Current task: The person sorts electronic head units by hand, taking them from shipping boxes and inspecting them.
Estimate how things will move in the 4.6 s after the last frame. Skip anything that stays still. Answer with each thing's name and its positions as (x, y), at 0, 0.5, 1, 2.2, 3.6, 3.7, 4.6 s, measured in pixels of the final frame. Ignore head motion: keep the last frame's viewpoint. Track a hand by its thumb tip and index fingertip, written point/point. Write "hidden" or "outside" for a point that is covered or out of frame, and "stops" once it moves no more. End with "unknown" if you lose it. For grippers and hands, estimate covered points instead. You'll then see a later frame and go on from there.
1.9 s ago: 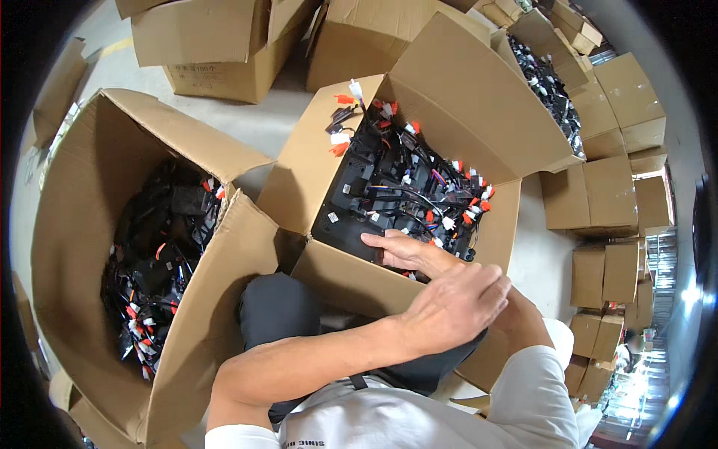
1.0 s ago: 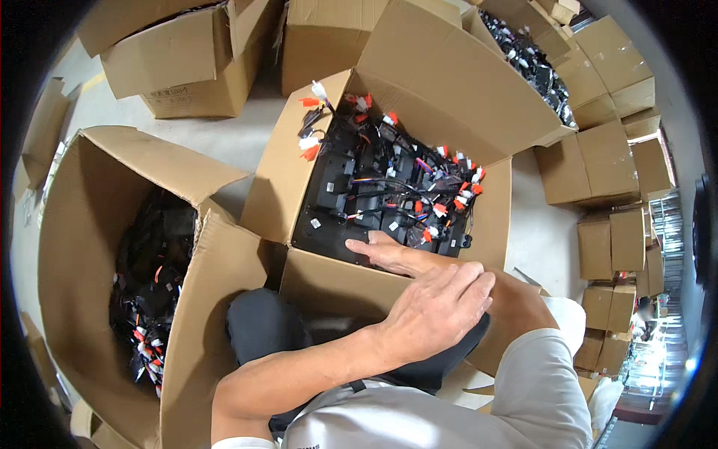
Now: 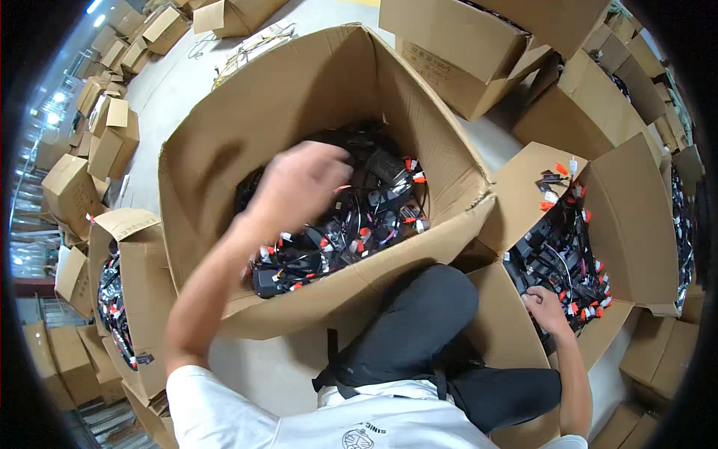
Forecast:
black head unit with wire harness: hidden hidden hidden (556, 328) (457, 350) (454, 340) (544, 369)
black head unit with wire harness: hidden hidden hidden (470, 238) (353, 358) stops
left hand: (342, 169)/(341, 156) (268, 192)/(255, 194) (241, 187)/(240, 191) (443, 423)/(450, 410) (439, 346)/(450, 312) (447, 365)/(449, 315) (551, 387)/(582, 308)
right hand: (527, 296)/(528, 297) (528, 297)/(518, 303) (518, 289)/(513, 296) (547, 327)/(515, 296) (422, 396)/(415, 390) (414, 393)/(409, 381) (580, 342)/(546, 335)

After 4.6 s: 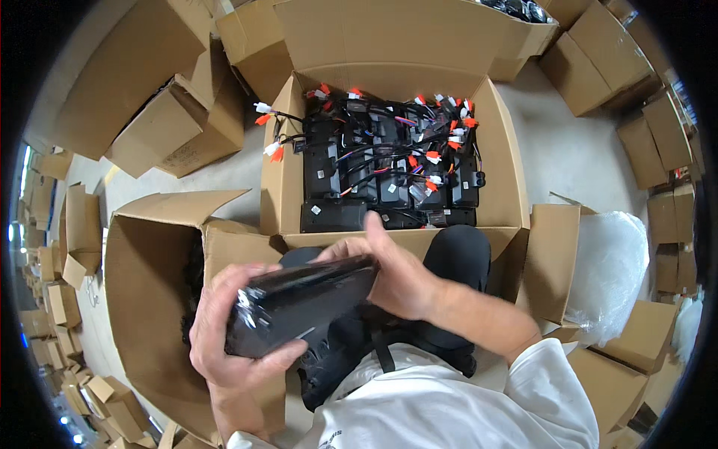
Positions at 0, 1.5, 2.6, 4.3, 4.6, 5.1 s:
black head unit with wire harness: (301, 305) hidden hidden hidden hidden (402, 216)
black head unit with wire harness: hidden (202, 377) (148, 252) (363, 163) (343, 185) (365, 243)
black head unit with wire harness: hidden hidden hidden (82, 298) (258, 207) (322, 252)
left hand: (297, 323)/(225, 254) (183, 335)/(179, 332) (130, 317)/(150, 316) (76, 331)/(79, 321) (245, 274)/(241, 257) (315, 288)/(316, 271)
right hand: (368, 217)/(317, 260) (420, 214)/(427, 208) (170, 254)/(149, 242) (397, 199)/(381, 169) (372, 220)/(359, 202) (344, 303)/(355, 257)

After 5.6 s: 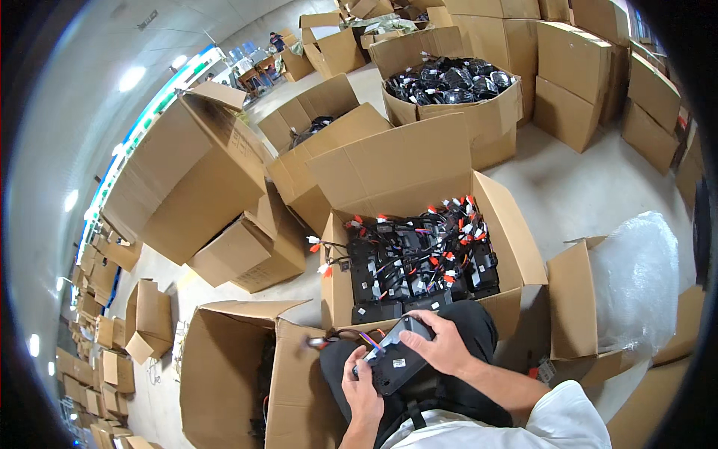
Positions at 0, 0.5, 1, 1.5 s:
black head unit with wire harness: (395, 356) (401, 375) (396, 389) (407, 386)
left hand: (366, 360)/(365, 349) (373, 377)/(367, 366) (374, 385)/(371, 378) (339, 366)/(384, 364)
right hand: (403, 336)/(409, 317) (418, 339)/(415, 345) (425, 363)/(412, 368) (415, 395)/(420, 357)

